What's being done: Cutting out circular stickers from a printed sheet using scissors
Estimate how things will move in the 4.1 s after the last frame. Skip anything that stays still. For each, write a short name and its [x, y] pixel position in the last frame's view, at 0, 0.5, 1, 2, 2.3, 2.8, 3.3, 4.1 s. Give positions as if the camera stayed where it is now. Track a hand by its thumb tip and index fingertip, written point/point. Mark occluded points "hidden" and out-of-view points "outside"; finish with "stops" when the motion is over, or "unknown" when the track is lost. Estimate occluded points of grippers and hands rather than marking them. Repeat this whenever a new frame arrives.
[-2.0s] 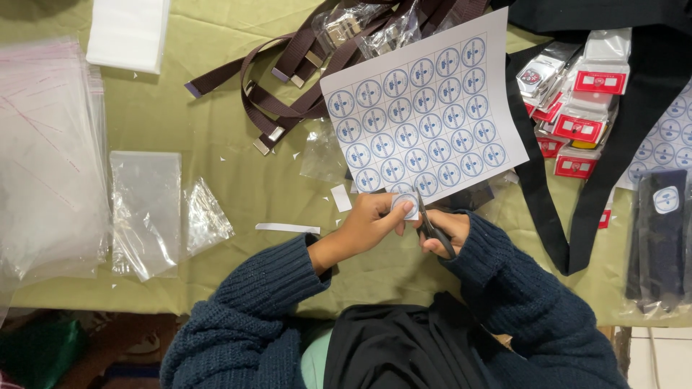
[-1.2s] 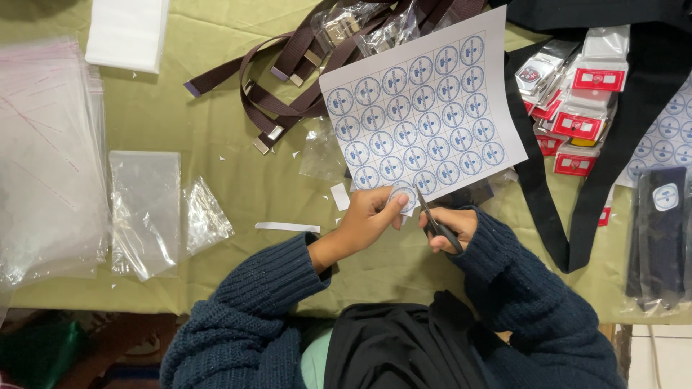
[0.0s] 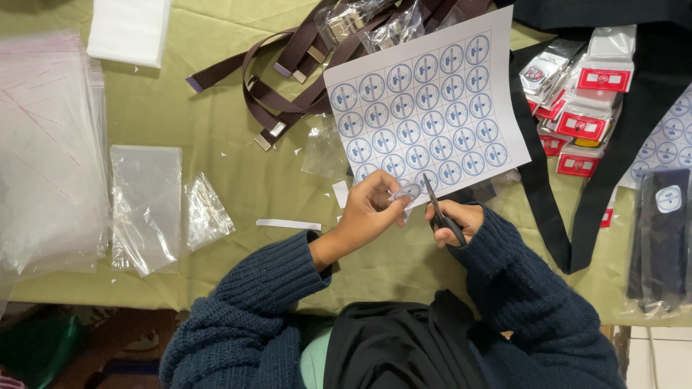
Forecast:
black-handled scissors: [439, 213] [432, 230] [430, 224] stops
left hand: [406, 199]/[402, 193] [409, 194]/[405, 199] [408, 196]/[405, 198] [405, 192]/[402, 200] [405, 194]/[404, 199] [408, 193]/[408, 200] [406, 191]/[407, 201] [400, 186]/[401, 192]
right hand: [434, 231]/[427, 219] [424, 256]/[420, 227] [421, 251]/[416, 226] [422, 246]/[416, 225] stops

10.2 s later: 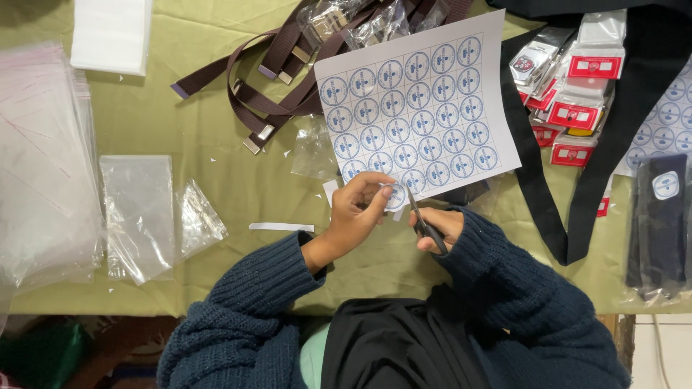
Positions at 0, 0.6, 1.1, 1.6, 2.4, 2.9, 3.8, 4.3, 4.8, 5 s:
left hand: [386, 189]/[392, 181] [378, 182]/[385, 172] [392, 193]/[394, 175] [397, 197]/[394, 176] [388, 191]/[394, 181] [396, 194]/[391, 187] [396, 196]/[394, 203] stops
right hand: [420, 243]/[409, 221] [421, 244]/[412, 222] [425, 255]/[412, 225] [426, 256]/[413, 227] [419, 245]/[412, 223] [427, 254]/[413, 223] [417, 253]/[412, 222] [417, 252]/[411, 223] stops

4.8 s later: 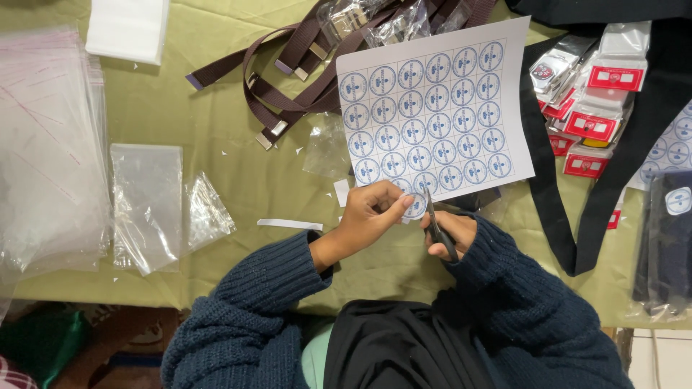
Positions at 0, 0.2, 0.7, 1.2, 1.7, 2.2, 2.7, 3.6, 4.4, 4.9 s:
small round blue-and-white sticker: [413, 205] [412, 205] [407, 203] [407, 201] [404, 200] [399, 198] [399, 197] [396, 183] [409, 197] [409, 200]
left hand: [409, 199]/[408, 206] [408, 196]/[407, 202] [403, 192]/[404, 197] [402, 191]/[403, 195] [402, 188]/[400, 194] [401, 187]/[401, 191] [402, 187]/[401, 191] [387, 185]/[391, 164] [398, 196]/[414, 178] [395, 196]/[413, 178]

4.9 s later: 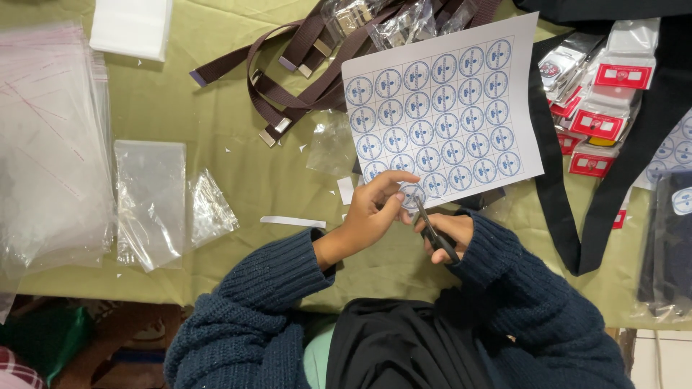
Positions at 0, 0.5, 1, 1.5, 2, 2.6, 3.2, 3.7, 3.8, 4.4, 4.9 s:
small round blue-and-white sticker: [412, 198] [405, 183] [407, 185] [411, 195] [414, 205] [406, 205] [410, 208] stops
left hand: [398, 194]/[416, 176] [392, 183]/[386, 157] [399, 185]/[402, 165] [407, 196]/[418, 174] [404, 204]/[421, 181] [405, 199]/[408, 178] [412, 205]/[413, 184] stops

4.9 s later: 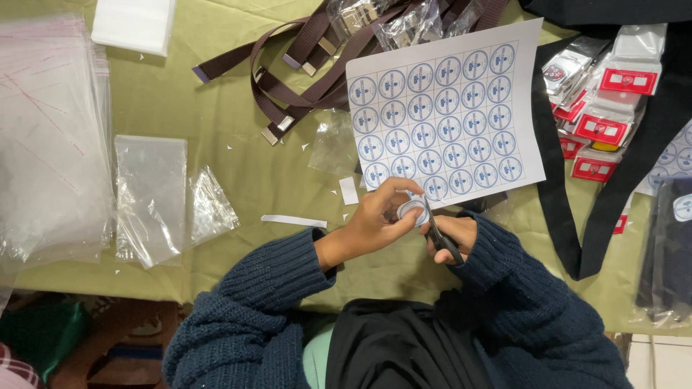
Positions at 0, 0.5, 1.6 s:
black-handled scissors: [435, 228] [434, 228] [545, 160]
small round blue-and-white sticker: [413, 212] [413, 211] [415, 191]
left hand: [415, 209]/[419, 189] [415, 208]/[419, 188] [401, 196]/[418, 189]
right hand: [438, 263]/[422, 233] [436, 260]/[422, 232] [502, 180]/[550, 167]

